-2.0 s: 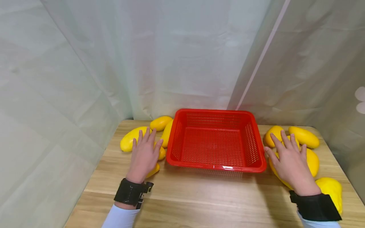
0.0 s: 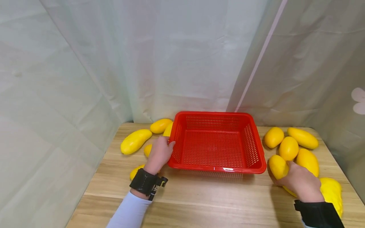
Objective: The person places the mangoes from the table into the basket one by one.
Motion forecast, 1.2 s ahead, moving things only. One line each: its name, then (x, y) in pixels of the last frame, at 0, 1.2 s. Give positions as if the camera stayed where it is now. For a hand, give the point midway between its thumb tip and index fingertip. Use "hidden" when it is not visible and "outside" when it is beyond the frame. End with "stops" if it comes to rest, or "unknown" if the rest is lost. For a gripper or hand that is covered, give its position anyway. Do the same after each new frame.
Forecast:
large long yellow mango: (285, 174) (248, 121)
right hand: (273, 174) (241, 123)

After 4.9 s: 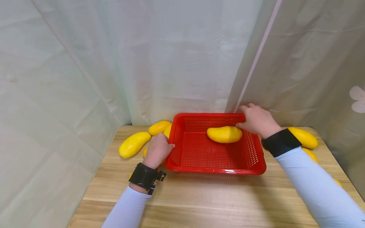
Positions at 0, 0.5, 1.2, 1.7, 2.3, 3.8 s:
small orange-yellow mango: hidden (270, 140) (270, 140) (269, 140) (268, 133) (264, 119)
right hand: (232, 120) (257, 119) (263, 135) (262, 136) (260, 136) (257, 122)

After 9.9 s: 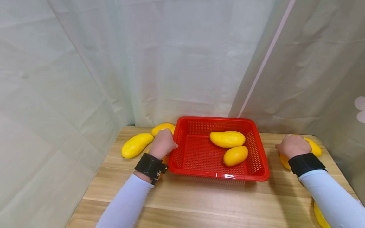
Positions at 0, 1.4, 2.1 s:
small oval yellow mango: (286, 158) (276, 151) hidden
right hand: (276, 150) (266, 153) unknown

